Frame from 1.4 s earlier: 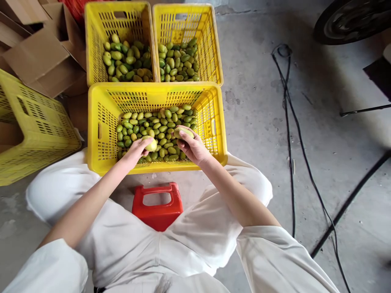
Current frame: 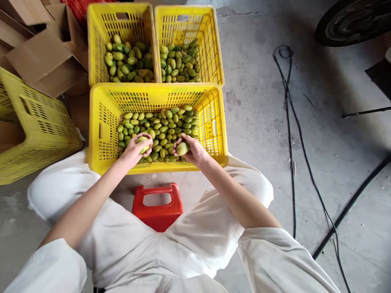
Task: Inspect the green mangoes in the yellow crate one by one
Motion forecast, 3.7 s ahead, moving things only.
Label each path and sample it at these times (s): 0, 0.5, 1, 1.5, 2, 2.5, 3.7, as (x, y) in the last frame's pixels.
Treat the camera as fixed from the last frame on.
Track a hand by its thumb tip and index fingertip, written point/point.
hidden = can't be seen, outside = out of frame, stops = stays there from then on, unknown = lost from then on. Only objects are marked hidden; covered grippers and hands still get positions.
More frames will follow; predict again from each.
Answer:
green mango: (181, 149) (183, 146) (184, 148) (188, 153) (181, 123) hidden hidden
left hand: (156, 141)/(148, 139) (142, 134)/(146, 132) (152, 141)/(147, 139) (143, 134)/(141, 138) (143, 134)/(140, 138) (143, 136)/(141, 138) (130, 122)/(125, 119)
right hand: (174, 129)/(179, 140) (177, 137)/(184, 135) (174, 134)/(176, 134) (186, 146)/(187, 145) (182, 114)/(181, 112) unknown

